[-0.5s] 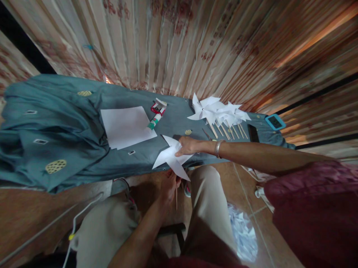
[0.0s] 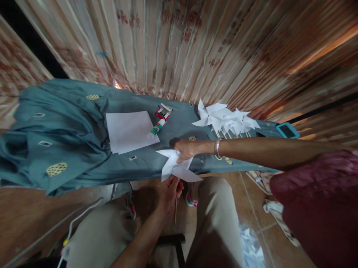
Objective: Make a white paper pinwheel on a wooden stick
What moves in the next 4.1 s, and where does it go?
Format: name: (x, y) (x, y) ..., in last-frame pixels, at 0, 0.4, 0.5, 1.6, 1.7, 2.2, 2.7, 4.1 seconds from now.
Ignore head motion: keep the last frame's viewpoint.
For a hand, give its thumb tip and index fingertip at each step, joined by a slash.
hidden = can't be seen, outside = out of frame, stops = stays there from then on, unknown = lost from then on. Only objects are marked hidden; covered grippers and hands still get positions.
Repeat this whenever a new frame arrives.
white paper pinwheel on a wooden stick: (177, 164) (177, 164) (177, 164) (183, 154) (184, 153) (185, 150) (183, 138) (190, 124)
left hand: (183, 174)/(182, 185) (186, 177)/(184, 181) (185, 177)/(185, 180) (190, 172)/(191, 173) (191, 172)/(191, 173) (191, 168)/(192, 168) (191, 154)/(190, 154) (195, 156)/(189, 152)

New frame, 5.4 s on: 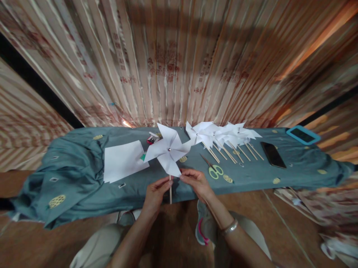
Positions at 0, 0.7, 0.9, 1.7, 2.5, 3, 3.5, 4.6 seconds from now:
white paper pinwheel on a wooden stick: (169, 151) (170, 151) (171, 151) (171, 152) (167, 151) (169, 152) (172, 155) (183, 164)
left hand: (174, 181)/(172, 177) (175, 182)/(173, 177) (174, 182)/(172, 178) (174, 185)/(172, 179) (171, 183)/(169, 178) (172, 186)/(170, 180) (174, 190)/(171, 184) (181, 200)/(180, 195)
right hand: (180, 177)/(181, 176) (191, 166)/(190, 167) (193, 164)/(191, 165) (191, 164)/(191, 159) (180, 176)/(177, 173) (186, 169)/(184, 170) (194, 161)/(194, 162) (211, 147)/(207, 147)

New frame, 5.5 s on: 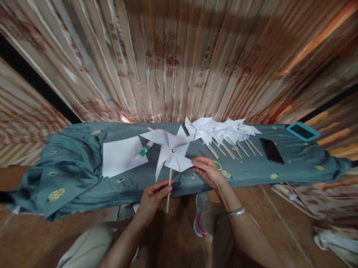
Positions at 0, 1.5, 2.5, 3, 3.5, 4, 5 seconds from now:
white paper pinwheel on a wooden stick: (173, 152) (174, 151) (193, 133) (186, 132) (187, 131) (185, 133) (183, 135)
right hand: (192, 162)/(191, 162) (176, 177)/(174, 175) (195, 152)/(195, 154) (191, 147)/(192, 146) (192, 145)/(195, 141) (195, 146)/(196, 146) (185, 152)/(187, 153)

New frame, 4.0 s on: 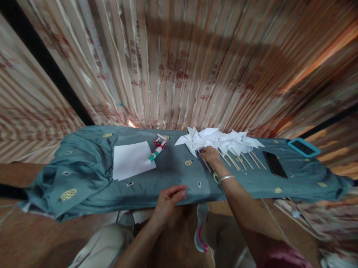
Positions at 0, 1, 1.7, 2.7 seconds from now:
left hand: (187, 192)/(186, 188) (181, 193)/(182, 190) (157, 179)/(155, 165) (151, 174)/(152, 163)
right hand: (202, 154)/(202, 154) (193, 160)/(194, 161) (190, 163)/(187, 161) (199, 161)/(200, 157)

